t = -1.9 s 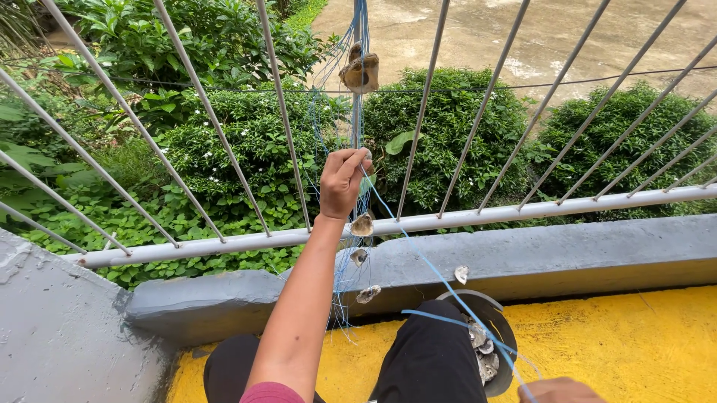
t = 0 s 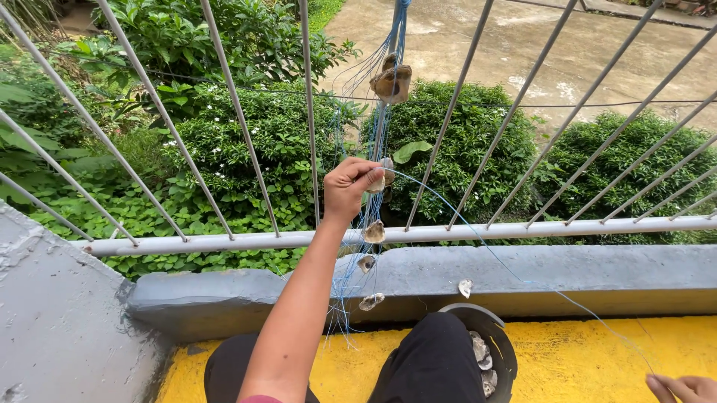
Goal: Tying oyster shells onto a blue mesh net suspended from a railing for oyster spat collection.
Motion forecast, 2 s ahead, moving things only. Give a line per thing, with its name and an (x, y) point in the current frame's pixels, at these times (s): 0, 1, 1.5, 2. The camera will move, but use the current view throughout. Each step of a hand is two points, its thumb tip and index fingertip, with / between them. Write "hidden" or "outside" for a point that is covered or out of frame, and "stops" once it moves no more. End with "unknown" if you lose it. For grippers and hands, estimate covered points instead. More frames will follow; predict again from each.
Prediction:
pale oyster shell: (381, 176) (381, 190) (385, 192) (378, 187)
blue string strand: (502, 263) (402, 137) (431, 146) (513, 158)
right hand: (682, 372)/(683, 368) (396, 145)/(385, 138) (395, 165)/(389, 144) (460, 164)/(461, 185)

